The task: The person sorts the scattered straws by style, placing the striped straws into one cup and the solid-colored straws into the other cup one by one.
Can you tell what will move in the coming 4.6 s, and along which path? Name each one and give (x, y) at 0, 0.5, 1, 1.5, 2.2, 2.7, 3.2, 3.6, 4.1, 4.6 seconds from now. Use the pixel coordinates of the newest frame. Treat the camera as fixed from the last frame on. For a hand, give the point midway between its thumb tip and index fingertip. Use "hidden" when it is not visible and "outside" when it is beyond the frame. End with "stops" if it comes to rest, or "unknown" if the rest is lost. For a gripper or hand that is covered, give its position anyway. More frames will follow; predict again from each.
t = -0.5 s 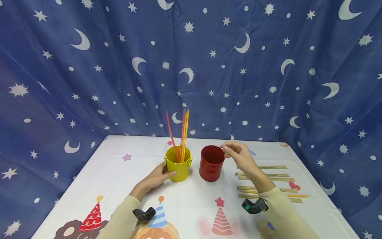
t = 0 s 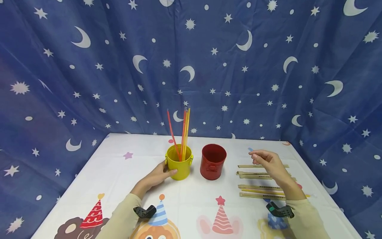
yellow straw: (275, 193) (275, 193) (275, 193) (275, 194) (275, 193) (270, 181) (267, 175) (266, 167) (266, 144) (250, 128)
right hand: (249, 155) (255, 172) (261, 189) (261, 192) (261, 192) (260, 180) (258, 171) (263, 163) (268, 141) (254, 123)

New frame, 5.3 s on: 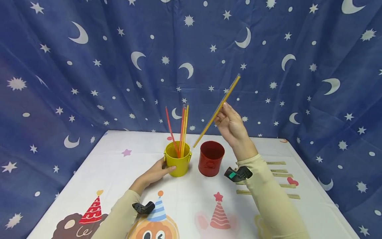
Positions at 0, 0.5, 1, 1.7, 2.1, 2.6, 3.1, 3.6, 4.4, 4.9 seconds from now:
yellow straw: (217, 111) (197, 123) (192, 130) (188, 135) stops
left hand: (172, 160) (173, 160) (172, 160) (173, 160) (172, 160) (173, 160) (170, 160) (164, 158) (161, 162) (173, 167)
right hand: (222, 104) (202, 115) (194, 124) (189, 130) (192, 127) (198, 126) (203, 127) (211, 133) (227, 144) (237, 147)

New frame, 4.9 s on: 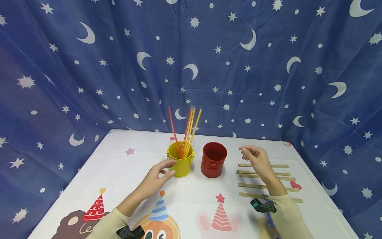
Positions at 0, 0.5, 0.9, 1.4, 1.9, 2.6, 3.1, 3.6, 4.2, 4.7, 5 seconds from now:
brown paper-wrapped straw: (263, 166) (263, 166) (263, 166) (263, 166) (263, 166) (264, 166) (263, 167) (262, 160) (263, 142) (266, 139) (265, 137)
left hand: (176, 167) (190, 169) (200, 169) (205, 165) (208, 161) stops
right hand: (240, 149) (247, 150) (248, 151) (254, 151) (256, 157) (257, 165) (255, 167) (255, 159) (262, 141) (269, 137) (269, 135)

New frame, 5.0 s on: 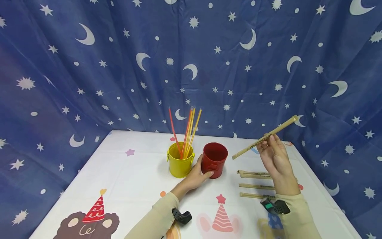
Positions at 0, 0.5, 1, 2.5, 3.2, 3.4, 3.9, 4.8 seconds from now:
brown paper-wrapped straw: (265, 137) (246, 132) (230, 140) (223, 145) stops
right hand: (269, 135) (250, 129) (233, 136) (242, 143) (261, 152) (260, 158) (260, 168) (258, 174)

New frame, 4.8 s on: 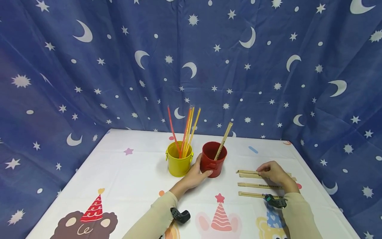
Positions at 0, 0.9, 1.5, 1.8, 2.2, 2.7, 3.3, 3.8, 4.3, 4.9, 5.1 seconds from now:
brown paper-wrapped straw: (263, 173) (264, 157) (270, 133) (266, 130) (249, 134) (237, 139) (231, 142) (228, 144) stops
right hand: (257, 173) (258, 154) (268, 135) (265, 131) (251, 133) (239, 137) (232, 142) (228, 146) (224, 148) (228, 145) (230, 144)

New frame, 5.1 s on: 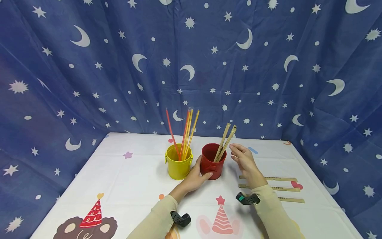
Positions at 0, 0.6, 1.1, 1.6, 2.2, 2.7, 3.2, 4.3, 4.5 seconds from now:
brown paper-wrapped straw: (268, 179) (268, 179) (268, 179) (268, 179) (266, 177) (267, 177) (264, 167) (279, 141) (283, 134)
right hand: (230, 146) (250, 140) (265, 150) (260, 166) (260, 177) (260, 177) (259, 167) (272, 141) (275, 135)

